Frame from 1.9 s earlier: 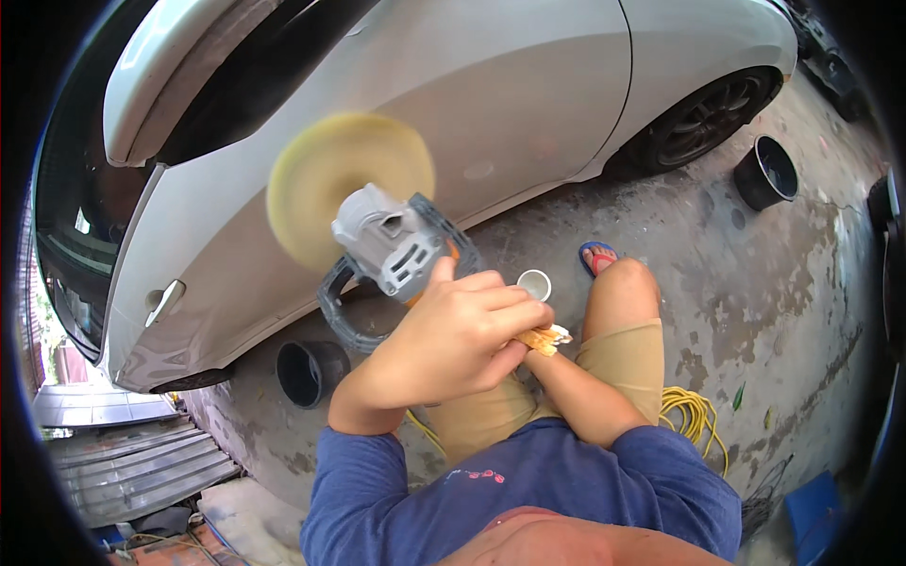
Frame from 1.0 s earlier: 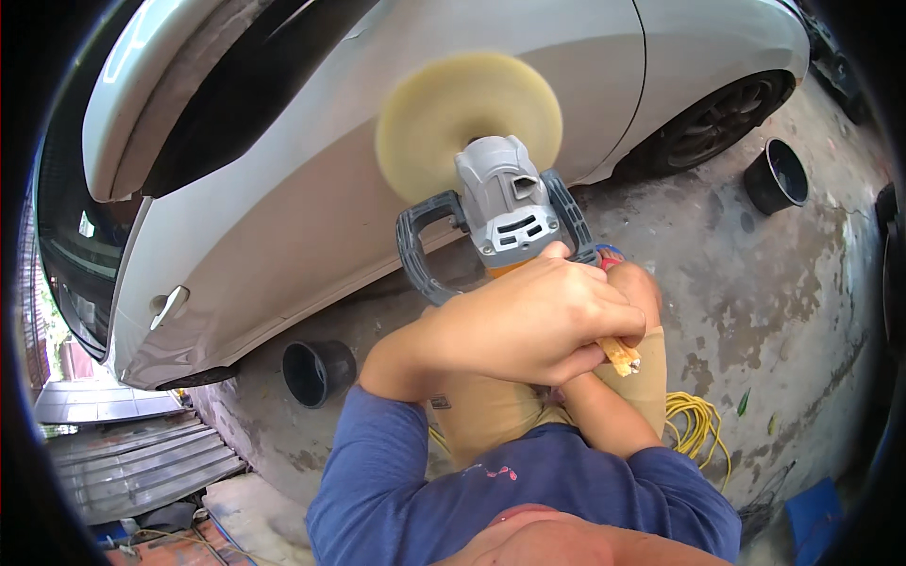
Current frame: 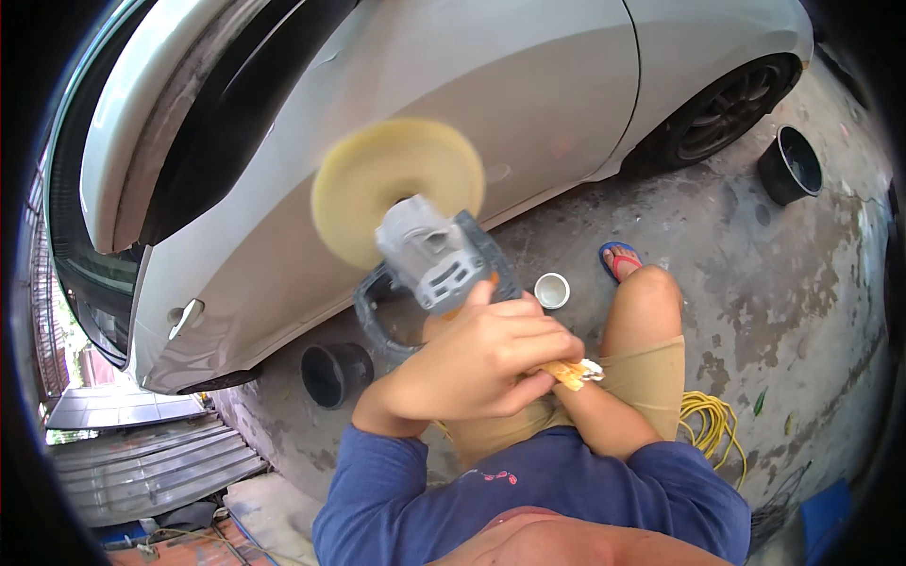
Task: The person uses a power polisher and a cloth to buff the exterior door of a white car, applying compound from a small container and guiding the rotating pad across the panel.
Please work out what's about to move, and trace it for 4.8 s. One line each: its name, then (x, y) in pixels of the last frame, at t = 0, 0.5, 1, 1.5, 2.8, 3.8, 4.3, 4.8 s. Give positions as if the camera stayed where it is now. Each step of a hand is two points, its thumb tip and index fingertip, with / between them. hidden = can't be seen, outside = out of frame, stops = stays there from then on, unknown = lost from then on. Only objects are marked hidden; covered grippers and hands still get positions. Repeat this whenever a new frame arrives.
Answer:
orange power polisher with wool pad: (444, 279) (433, 285) (646, 179) (443, 275) (633, 167) (476, 211) (669, 200) (767, 217)
white bread sandwich: (571, 372) (563, 374) (743, 281) (548, 374) (751, 266) (630, 320) outside outside
left hand: (534, 378)/(568, 360) (534, 383)/(559, 360) (723, 283)/(731, 277) (515, 378)/(542, 362) (737, 268)/(743, 257) (606, 330)/(622, 309) outside outside
right hand: (487, 334)/(499, 292) (493, 343)/(508, 299) (572, 274)/(590, 255) (479, 348)/(489, 305) (583, 273)/(595, 240) (519, 330)/(547, 265) (625, 320)/(644, 273) (690, 320)/(695, 289)

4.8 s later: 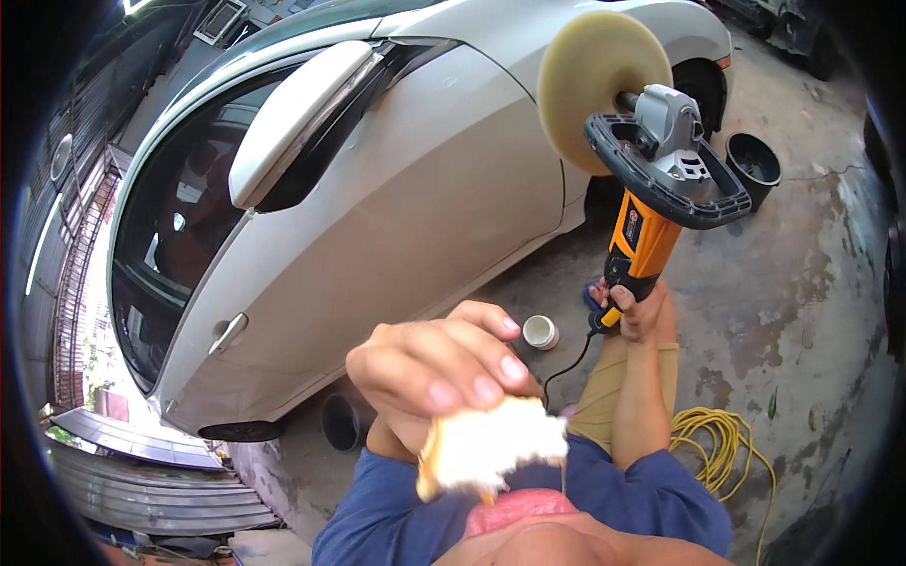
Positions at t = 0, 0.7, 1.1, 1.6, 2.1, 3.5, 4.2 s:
orange power polisher with wool pad: (657, 191) (666, 179) (668, 176) (665, 178) (663, 174) (657, 177) (647, 175)
white bread sandwich: (488, 446) (459, 290) (483, 371) (551, 322) (539, 472) (480, 466) (648, 365)
left hand: (457, 448)/(441, 397) (438, 314)/(453, 263) (438, 379)/(488, 318) (535, 356)/(541, 301) (529, 466)/(537, 450) (441, 461)/(431, 458) (671, 419)/(677, 395)
right hand: (614, 291)/(618, 269) (628, 282)/(619, 273) (630, 282)/(618, 270) (629, 282)/(619, 273) (627, 279)/(618, 269) stops

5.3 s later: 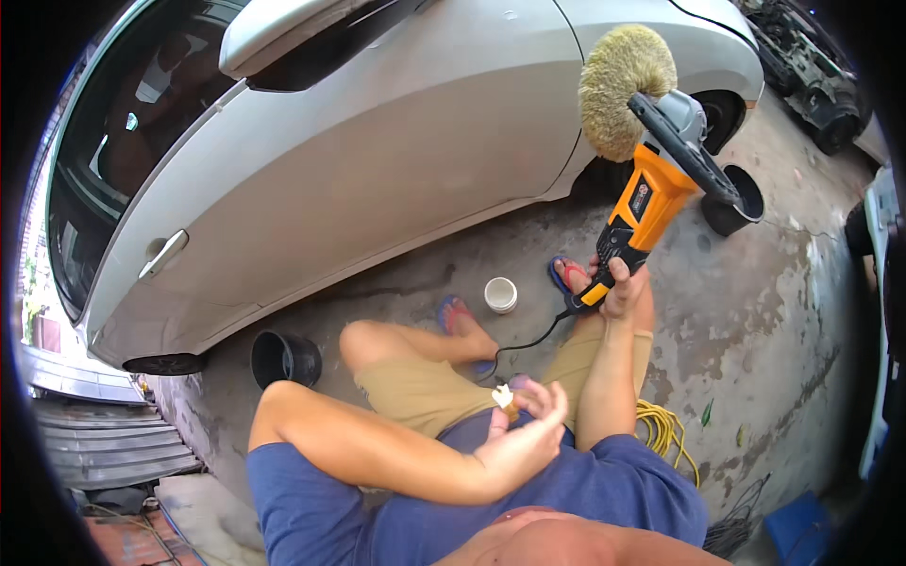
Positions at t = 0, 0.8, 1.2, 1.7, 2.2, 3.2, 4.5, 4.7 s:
orange power polisher with wool pad: (662, 170) (630, 165) (634, 162) (573, 124) (572, 92) (622, 41) (616, 40) (619, 19)
white bread sandwich: (503, 396) (546, 525) hidden hidden hidden hidden hidden hidden
left hand: (516, 414)/(528, 410) (457, 551)/(454, 539) (501, 551)/(464, 551) (604, 140)/(581, 123) (606, 88)/(577, 73) (658, 44)/(621, 50) (652, 39)/(612, 49) (658, 18)/(620, 29)
right hand: (616, 260)/(611, 244) (596, 268)/(596, 249) (595, 262)/(596, 247) (579, 234)/(595, 213) (606, 208)/(622, 180) (694, 137)/(687, 143) (704, 132)/(694, 135) (709, 105)/(699, 119)

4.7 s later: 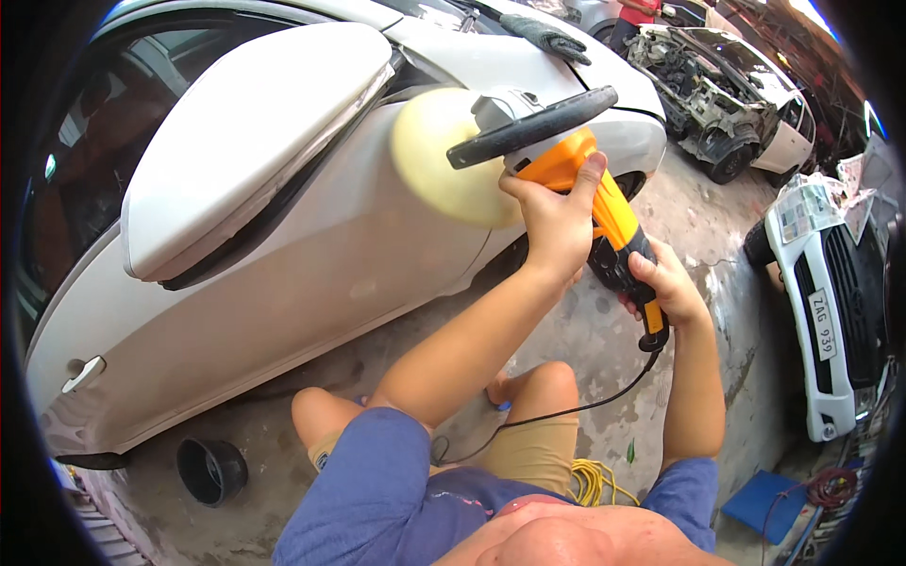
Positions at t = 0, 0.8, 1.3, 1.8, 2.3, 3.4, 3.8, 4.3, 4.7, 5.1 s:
orange power polisher with wool pad: (552, 156) (564, 200) (565, 196) (543, 216) (523, 238) (554, 152) (559, 157) (511, 175) (496, 191) (491, 196)
left hand: (596, 162)/(548, 161) (603, 208)/(554, 195) (601, 211)/(555, 196) (575, 216)/(552, 199) (573, 236)/(545, 221) (603, 154)/(543, 148) (606, 164)/(551, 156) (556, 185)/(500, 162) (541, 203)/(499, 176) (535, 203)/(477, 179)
right hand: (633, 260)/(615, 253) (606, 300)/(594, 281) (604, 309)/(592, 289) (585, 316)/(590, 268) (591, 327)/(578, 280) (651, 240)/(626, 224) (654, 242)/(625, 222) (614, 266)/(599, 230) (608, 277)/(588, 238) (602, 279)/(583, 239)

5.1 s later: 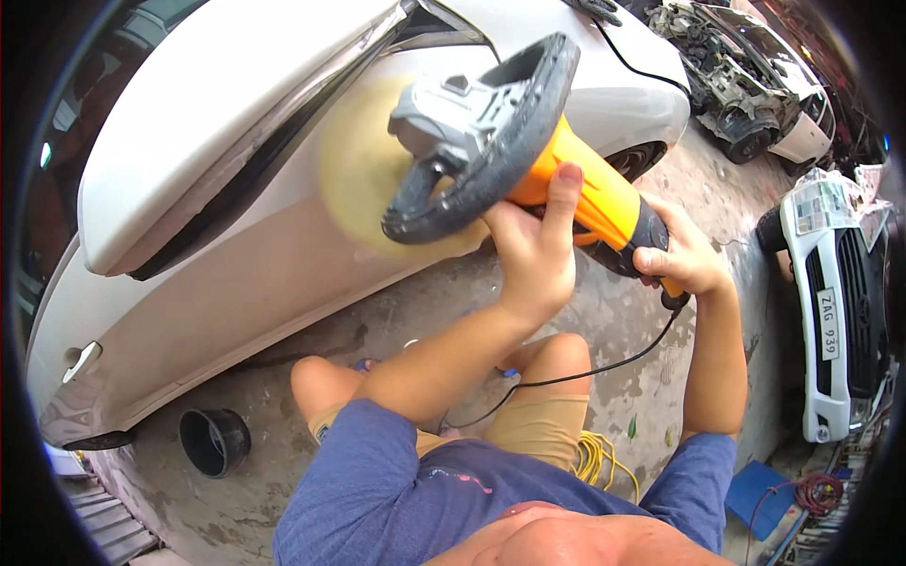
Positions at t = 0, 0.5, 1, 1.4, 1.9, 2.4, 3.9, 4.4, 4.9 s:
orange power polisher with wool pad: (517, 156) (548, 123) (491, 153) (533, 190) (502, 211) (512, 200) (411, 248) (457, 201) (492, 244)
left hand: (569, 168)/(501, 136) (607, 145)/(547, 119) (560, 153)/(489, 129) (597, 205)/(560, 172) (563, 228)/(536, 186) (574, 196)/(550, 175) (461, 257)/(433, 209) (496, 226)/(472, 183) (524, 268)/(505, 237)
right hand: (638, 260)/(613, 210) (651, 247)/(633, 210) (614, 265)/(596, 218) (627, 296)/(616, 242) (611, 304)/(598, 237) (563, 321)/(567, 266) (474, 372)/(502, 288) (492, 349)/(514, 281) (484, 364)/(501, 316)

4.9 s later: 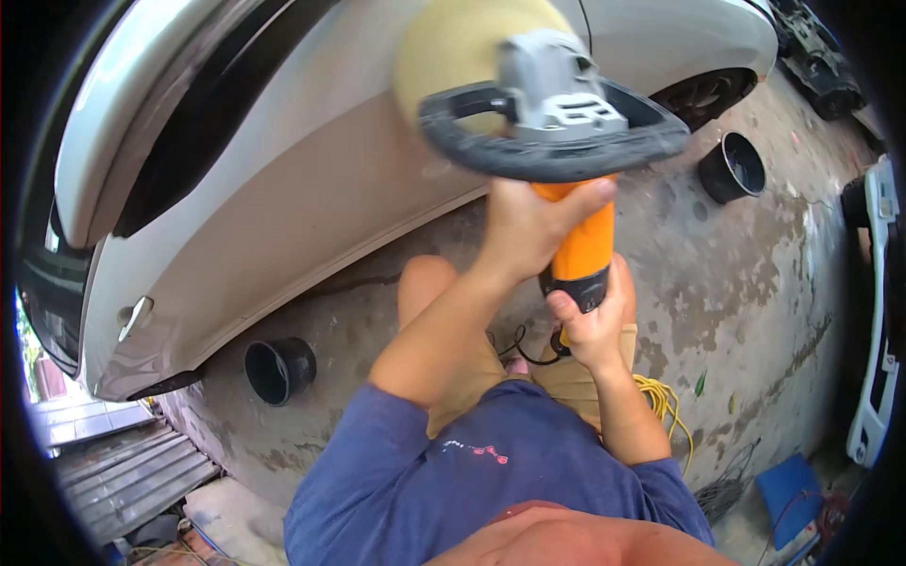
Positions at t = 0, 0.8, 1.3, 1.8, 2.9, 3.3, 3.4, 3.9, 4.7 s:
orange power polisher with wool pad: (566, 156) (475, 179) (324, 241) (235, 275) (251, 242) (264, 278) (273, 269) (303, 254) (358, 243)
left hand: (605, 186)/(582, 148) (510, 225)/(505, 181) (314, 267)/(326, 216) (206, 299)/(240, 242) (175, 389)/(154, 352) (273, 321)/(224, 336) (285, 315)/(231, 320) (321, 302)/(247, 295) (353, 292)/(295, 282)
right hand: (552, 301)/(577, 244) (498, 327)/(545, 263) (394, 356)/(427, 269) (337, 380)/(356, 290) (340, 373)/(366, 286) (361, 381)/(391, 289) (363, 376)/(397, 285) (380, 368)/(419, 277) (419, 373)/(461, 287)

